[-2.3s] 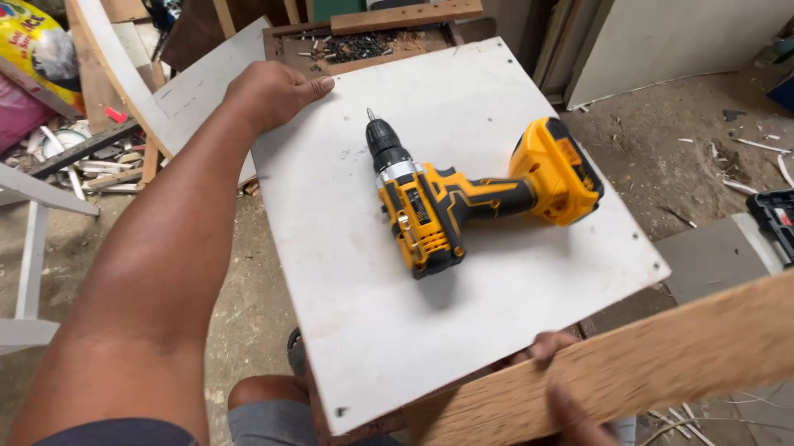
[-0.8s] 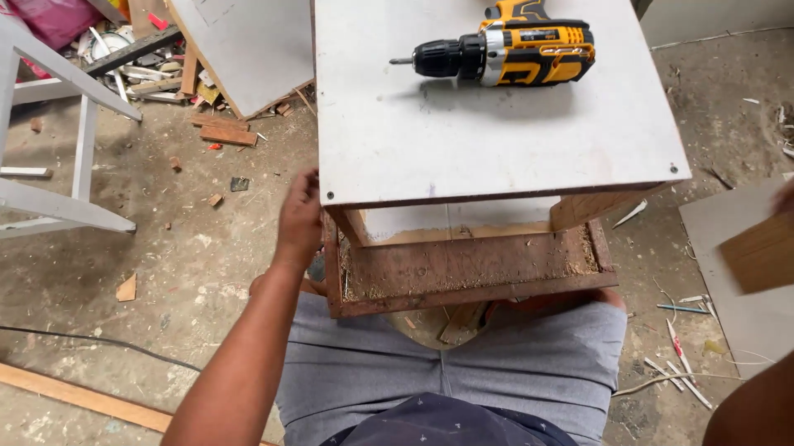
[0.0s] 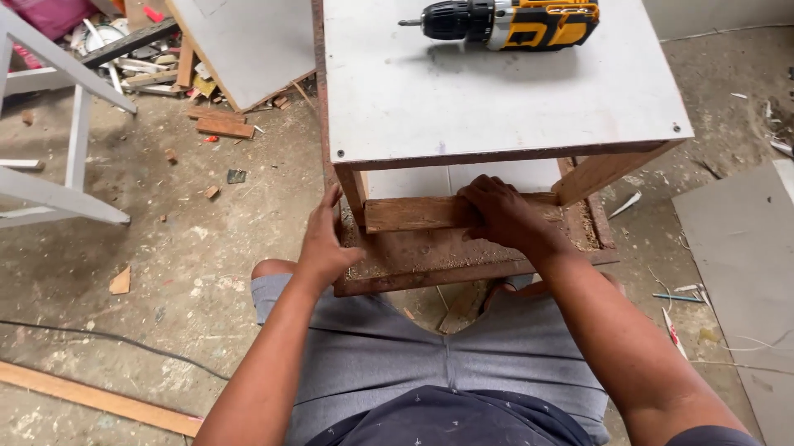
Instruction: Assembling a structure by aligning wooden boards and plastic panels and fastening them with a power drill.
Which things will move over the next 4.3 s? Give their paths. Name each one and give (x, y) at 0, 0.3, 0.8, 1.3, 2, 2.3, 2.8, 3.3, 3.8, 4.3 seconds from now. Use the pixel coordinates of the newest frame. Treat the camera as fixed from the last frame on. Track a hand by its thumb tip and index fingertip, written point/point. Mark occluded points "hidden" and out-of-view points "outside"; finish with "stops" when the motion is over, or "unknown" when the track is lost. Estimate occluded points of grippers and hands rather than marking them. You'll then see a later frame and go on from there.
short brown wooden plank: (459, 212) (462, 212) (461, 224) stops
left hand: (355, 255)/(332, 186) (388, 245)/(351, 178) (379, 264)/(340, 188) (389, 253)/(363, 232) stops
right hand: (466, 239)/(461, 197) (471, 238)/(462, 197) (473, 241)/(459, 208) (465, 247)/(468, 207) (535, 239)/(565, 211) (535, 241)/(560, 214) (535, 238)/(564, 217) stops

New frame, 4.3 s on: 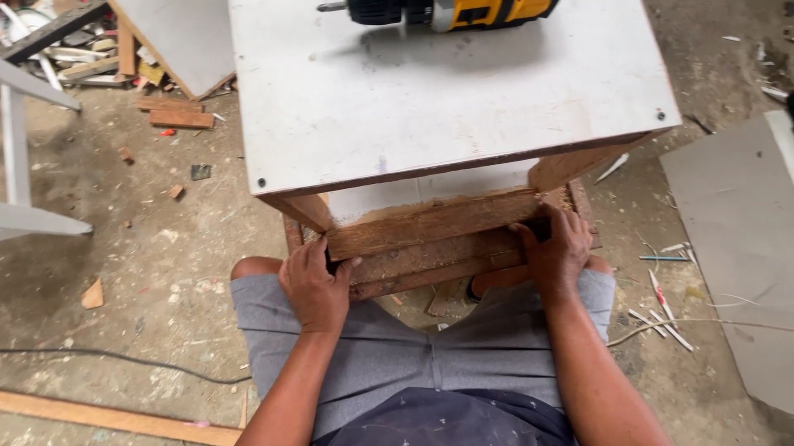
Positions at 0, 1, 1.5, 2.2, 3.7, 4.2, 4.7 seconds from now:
right hand: (514, 229)/(543, 206) (514, 229)/(544, 208) (513, 227)/(545, 206) (515, 227)/(545, 206) (534, 218)/(550, 212) (528, 225)/(544, 211) (515, 227)/(549, 200)

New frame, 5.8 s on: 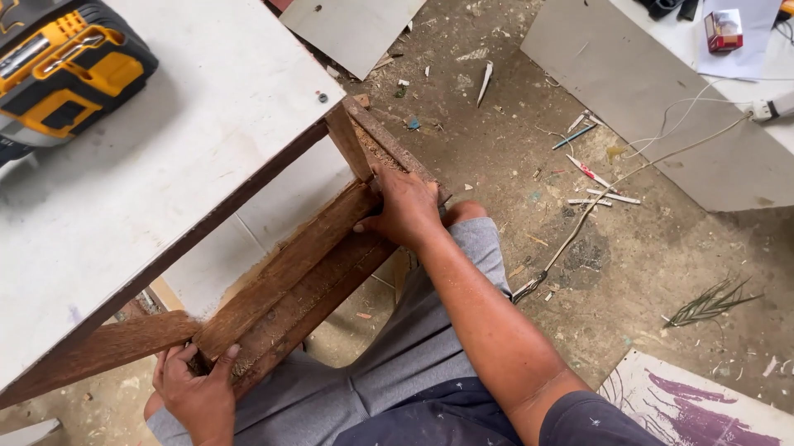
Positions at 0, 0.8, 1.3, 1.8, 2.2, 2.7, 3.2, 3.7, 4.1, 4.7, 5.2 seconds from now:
left hand: (234, 347)/(196, 351) (214, 351)/(175, 350) (225, 341)/(183, 336) (223, 343)/(182, 340) (221, 343)/(182, 340) (221, 343)/(185, 339) (221, 343)/(183, 338) (220, 344)/(182, 338) (221, 344)/(182, 339) (222, 349)/(182, 346) (217, 346)/(175, 347)

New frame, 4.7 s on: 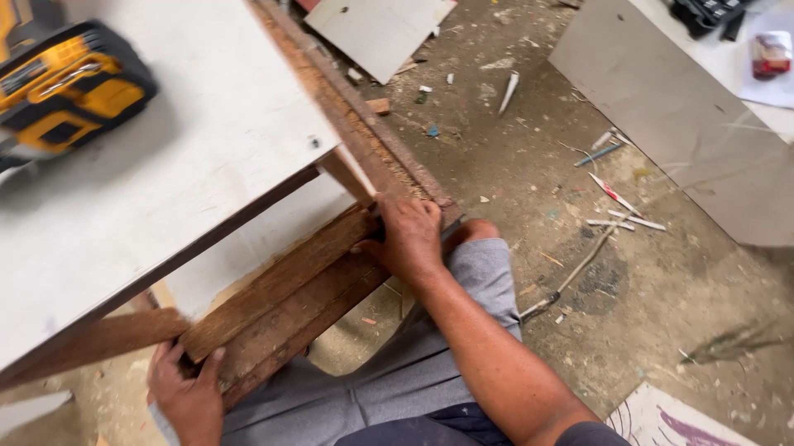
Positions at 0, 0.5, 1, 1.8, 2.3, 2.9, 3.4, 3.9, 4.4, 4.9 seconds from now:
short brown wooden plank: (279, 281) (283, 278) (296, 267) (281, 281) (279, 282) (276, 282) (276, 283) (278, 283) (267, 288) (280, 279)
wooden frame with white panels: (124, 155) (124, 155) (121, 150) (89, 165) (77, 174) (75, 172) (74, 174) (64, 183) (70, 198) (70, 198)
left hand: (220, 352)/(183, 345) (215, 349)/(174, 347) outside outside outside outside outside outside (208, 355)/(143, 356) (226, 351)/(163, 343)
right hand: (358, 250)/(376, 201) (374, 246)/(383, 201) (371, 240)/(382, 197) (359, 242)/(378, 211) (357, 245)/(376, 208) (357, 244)/(377, 213) (356, 244)/(378, 214) (357, 244)/(377, 212) (356, 245)/(384, 181) (370, 243)/(381, 199)

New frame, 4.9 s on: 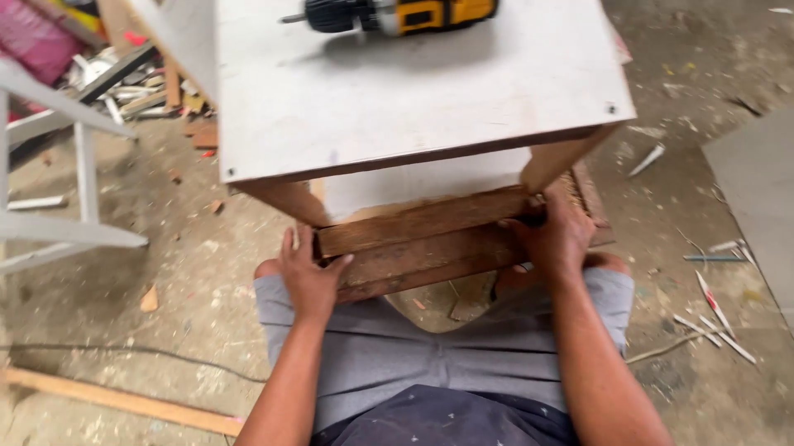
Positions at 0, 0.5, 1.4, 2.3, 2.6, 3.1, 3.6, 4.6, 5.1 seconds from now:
left hand: (352, 258)/(308, 226) (346, 258)/(318, 244) (350, 255)/(322, 231) stops
right hand: (509, 227)/(542, 193) (509, 235)/(530, 218) (512, 235)/(532, 210) (515, 234)/(533, 210) (516, 228)/(542, 206) (516, 226)/(543, 213) (522, 228)/(538, 217) (518, 226)/(544, 212) (519, 226)/(545, 208)

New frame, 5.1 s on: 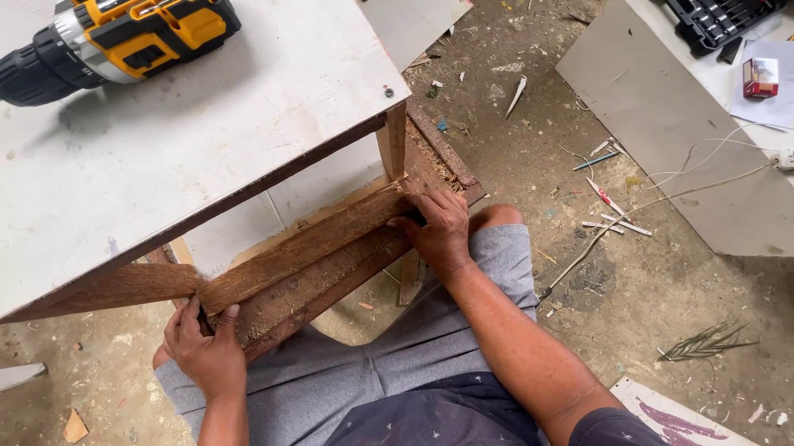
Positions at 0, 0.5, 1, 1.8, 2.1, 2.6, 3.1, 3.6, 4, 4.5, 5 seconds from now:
short brown wooden plank: (304, 249) (303, 249) (303, 249) (302, 250) (302, 250) (302, 249) (301, 250) (301, 250) (299, 256) (257, 298) (131, 329)
left hand: (235, 307)/(197, 298) (236, 307)/(197, 298) (236, 309)/(197, 298) (235, 307)/(197, 297) (235, 308)/(196, 298) (235, 307)/(197, 298) (236, 307)/(197, 297) (236, 306)/(197, 297) (245, 309)/(205, 303) (225, 320)/(178, 311) (317, 369)/(286, 329)
right hand: (388, 217)/(405, 191) (388, 218)/(407, 197) (388, 218)/(406, 197) (386, 219)/(406, 198) (387, 219)/(406, 198) (387, 218)/(405, 195) (386, 219)/(405, 198) (387, 219)/(406, 198) (388, 221)/(402, 199) (394, 226)/(400, 206) outside

